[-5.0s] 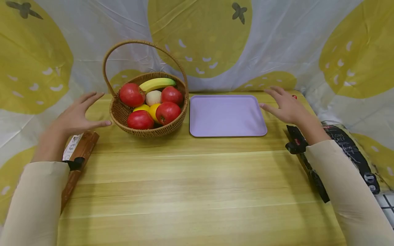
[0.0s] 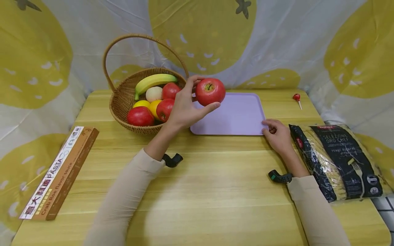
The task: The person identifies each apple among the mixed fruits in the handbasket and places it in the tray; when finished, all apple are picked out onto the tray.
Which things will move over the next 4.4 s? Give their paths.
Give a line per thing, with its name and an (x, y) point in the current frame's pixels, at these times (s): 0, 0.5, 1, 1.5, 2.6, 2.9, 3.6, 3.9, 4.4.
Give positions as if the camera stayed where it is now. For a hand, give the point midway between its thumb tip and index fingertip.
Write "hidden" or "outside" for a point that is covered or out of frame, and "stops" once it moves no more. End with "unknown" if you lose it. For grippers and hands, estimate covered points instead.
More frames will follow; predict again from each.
left hand: (208, 91) (212, 89) (209, 93) (209, 92) (211, 105) (195, 98) (171, 84) stops

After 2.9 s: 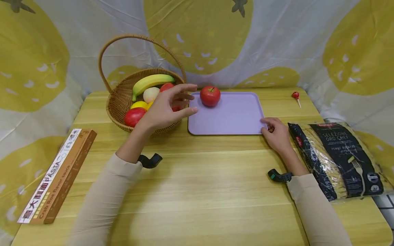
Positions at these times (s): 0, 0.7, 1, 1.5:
left hand: (192, 98) (168, 84) stops

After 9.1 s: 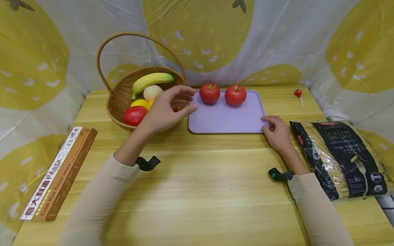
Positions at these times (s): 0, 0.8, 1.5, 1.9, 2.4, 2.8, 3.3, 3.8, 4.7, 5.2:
red apple: (174, 109) (174, 109) (174, 109) (165, 109) (167, 109) (164, 109) (161, 103) (169, 96) (215, 108) (212, 109)
left hand: (192, 101) (165, 102) (164, 106) (163, 105) (165, 107) (162, 107) (161, 100) (169, 94) (215, 106) (211, 106)

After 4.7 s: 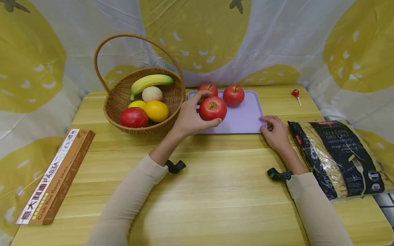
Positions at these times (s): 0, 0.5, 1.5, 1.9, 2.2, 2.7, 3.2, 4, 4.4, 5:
red apple: (213, 109) (210, 110) (207, 113) stops
left hand: (213, 106) (209, 106) (207, 110) (207, 112) (207, 115) (183, 110) (145, 104) (138, 111) (140, 114) (136, 116)

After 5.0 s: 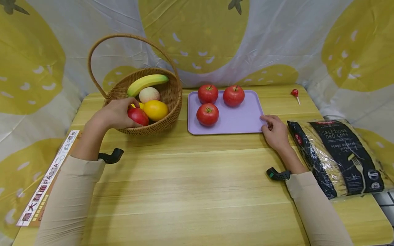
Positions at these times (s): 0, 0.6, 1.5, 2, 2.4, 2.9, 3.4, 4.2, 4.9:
red apple: (137, 117) (136, 107) (151, 98) (185, 99) (212, 103) (230, 109) (237, 112) stops
left hand: (136, 117) (139, 108) (154, 97) (188, 98) (213, 103) (231, 108) (236, 111) (234, 112) (230, 110)

